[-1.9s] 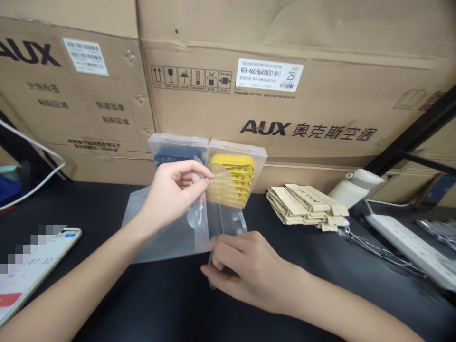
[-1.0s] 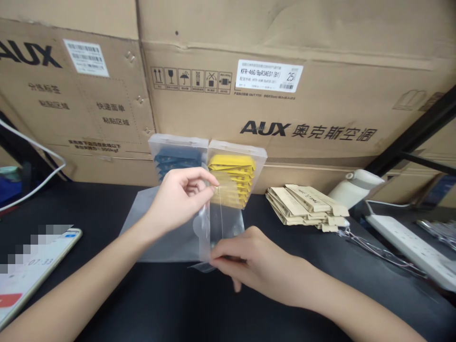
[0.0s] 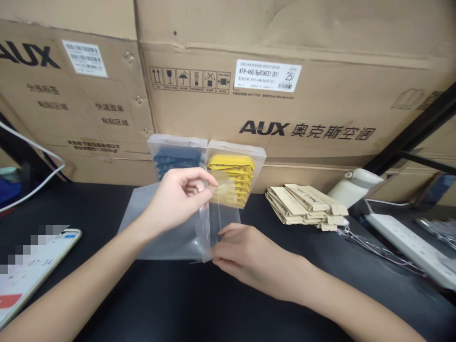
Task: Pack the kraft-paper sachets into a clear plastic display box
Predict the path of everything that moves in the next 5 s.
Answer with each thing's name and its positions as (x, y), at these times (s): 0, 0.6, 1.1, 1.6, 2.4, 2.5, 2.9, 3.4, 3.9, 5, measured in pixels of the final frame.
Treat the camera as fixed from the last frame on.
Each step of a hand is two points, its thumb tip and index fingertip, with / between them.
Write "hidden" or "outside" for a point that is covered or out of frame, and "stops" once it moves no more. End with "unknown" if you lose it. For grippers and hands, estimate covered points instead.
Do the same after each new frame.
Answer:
clear plastic display box: (180, 224) (182, 240) (175, 255) (171, 241) (193, 288) (204, 279) (196, 255) (190, 253) (196, 253) (194, 255)
left hand: (215, 190)/(218, 189) (212, 207)/(222, 202) (206, 210)/(221, 207) (218, 226)/(228, 219) (253, 267)/(258, 259) (252, 266)/(258, 260) (255, 248)/(254, 239) (175, 191)/(175, 186) (172, 213)/(178, 207) (171, 216)/(177, 208)
right hand: (217, 258)/(220, 271) (211, 279)/(206, 271) (228, 247)/(222, 241) (228, 230)/(232, 226) unknown

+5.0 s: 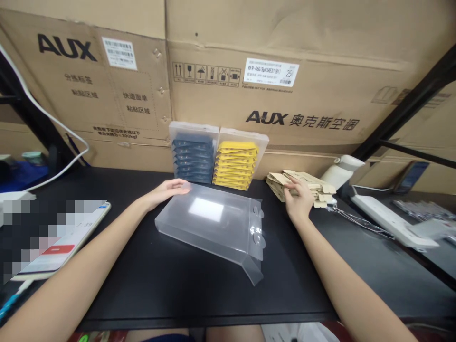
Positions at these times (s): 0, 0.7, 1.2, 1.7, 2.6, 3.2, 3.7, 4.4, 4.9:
clear plastic display box: (210, 222) (204, 214) (208, 207) (225, 213) (255, 245) (253, 247) (250, 247) (220, 218) (212, 212)
kraft-paper sachet: (284, 180) (270, 212) (237, 213) (224, 222) (205, 229) (202, 229) (192, 221) (180, 213) (174, 207)
left hand: (190, 190)/(192, 187) (184, 188)/(184, 185) (185, 187)/(182, 184) (195, 190)/(191, 189) (219, 205)/(214, 201) (219, 205)/(215, 201) (219, 206)/(214, 202) (197, 188)/(195, 187) (189, 185)/(188, 184)
right hand: (285, 187)/(284, 189) (267, 193)/(268, 193) (254, 211)/(246, 203) (244, 213)/(239, 214) (216, 223)/(221, 207) (214, 258)/(204, 240) unknown

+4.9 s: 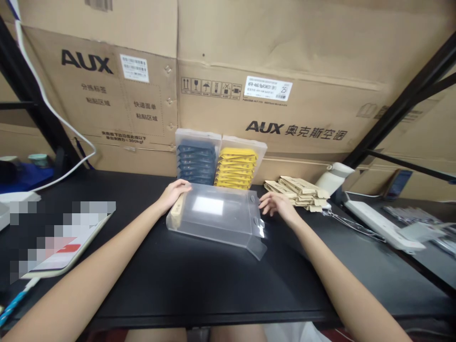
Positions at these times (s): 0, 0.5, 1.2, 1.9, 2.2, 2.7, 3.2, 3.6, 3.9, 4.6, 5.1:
clear plastic display box: (214, 215) (213, 215) (213, 214) (212, 215) (213, 214) (213, 214) (213, 214) (209, 211) (207, 205) stops
kraft-paper sachet: hidden (275, 189) (275, 189) (274, 190) (274, 189) (285, 184) (271, 186) (267, 191) (264, 193) (263, 196) (263, 198)
left hand: (192, 188)/(191, 188) (191, 188)/(190, 187) (192, 188)/(190, 187) (192, 188)/(191, 187) (192, 188)/(191, 187) (191, 188)/(190, 187) (191, 188)/(190, 187) (187, 186)/(185, 184) stops
right hand: (269, 201)/(263, 202) (276, 199)/(276, 188) (275, 198)/(272, 192) (273, 199)/(270, 191) (273, 198)/(270, 192) (291, 185)/(296, 183) (279, 185)/(279, 189) (274, 188)/(276, 190) (273, 191)/(273, 193) stops

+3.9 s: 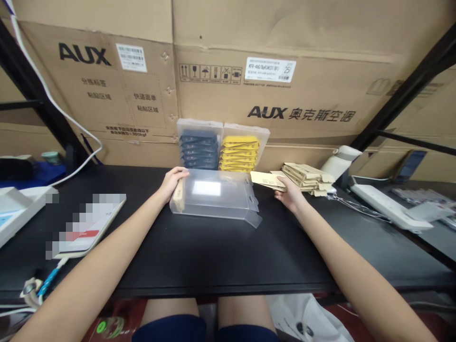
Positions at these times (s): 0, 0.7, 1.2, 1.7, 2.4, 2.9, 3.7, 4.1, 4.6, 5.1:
clear plastic display box: (212, 194) (212, 195) (212, 194) (212, 195) (214, 197) (226, 203) (255, 229) stops
kraft-paper sachet: (179, 194) (178, 194) (179, 193) (179, 194) (181, 196) (191, 200) (207, 211) stops
kraft-paper sachet: (268, 181) (267, 183) (267, 185) (262, 198) (240, 204) (230, 202) (222, 212) stops
left hand: (191, 175)/(188, 173) (191, 174)/(189, 173) (190, 174)/(188, 173) (191, 174)/(188, 173) (193, 175)/(192, 175) (203, 179)/(202, 178) (224, 190)/(223, 188) stops
right hand: (277, 177)/(277, 180) (276, 177)/(276, 180) (274, 178)/(274, 181) (266, 188)/(267, 191) (252, 206)/(249, 202) (244, 202)/(238, 199) (224, 214)/(228, 193) (225, 212)/(231, 192) (226, 211)/(231, 192) (228, 210)/(230, 195)

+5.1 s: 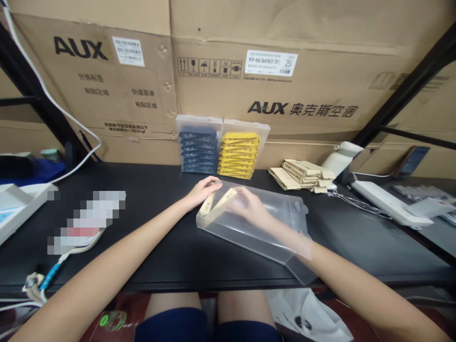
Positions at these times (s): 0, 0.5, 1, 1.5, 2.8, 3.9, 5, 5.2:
clear plastic display box: (253, 223) (252, 224) (250, 223) (250, 222) (231, 206) (212, 198) hidden hidden
kraft-paper sachet: (206, 205) (206, 206) (206, 206) (205, 207) (191, 197) (176, 189) hidden hidden
kraft-paper sachet: (219, 207) (218, 208) (216, 207) (212, 207) (200, 198) (184, 191) hidden hidden
left hand: (223, 184)/(222, 184) (222, 185)/(222, 184) (222, 185)/(222, 184) (221, 185)/(221, 184) (207, 178)/(208, 177) (192, 172)/(192, 170) unknown
right hand: (228, 206)/(230, 191) (229, 204)/(223, 192) (225, 215)/(220, 202) (227, 226)/(217, 203) (235, 208)/(228, 196) (280, 182)/(277, 177) stops

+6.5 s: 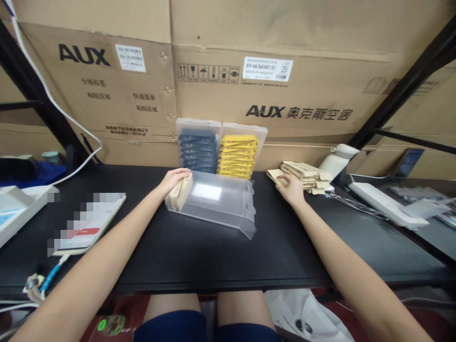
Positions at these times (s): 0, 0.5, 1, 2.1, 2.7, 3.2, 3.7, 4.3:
kraft-paper sachet: (277, 177) (276, 176) (275, 177) (268, 177) (269, 178) (267, 178) (268, 176) (273, 174)
right hand: (277, 185)/(276, 179) (277, 186)/(278, 175) (276, 187)/(277, 176) (271, 180)/(272, 178) (272, 183)/(273, 177) (271, 183)/(271, 177) (272, 179)/(272, 176) (289, 166)/(287, 174)

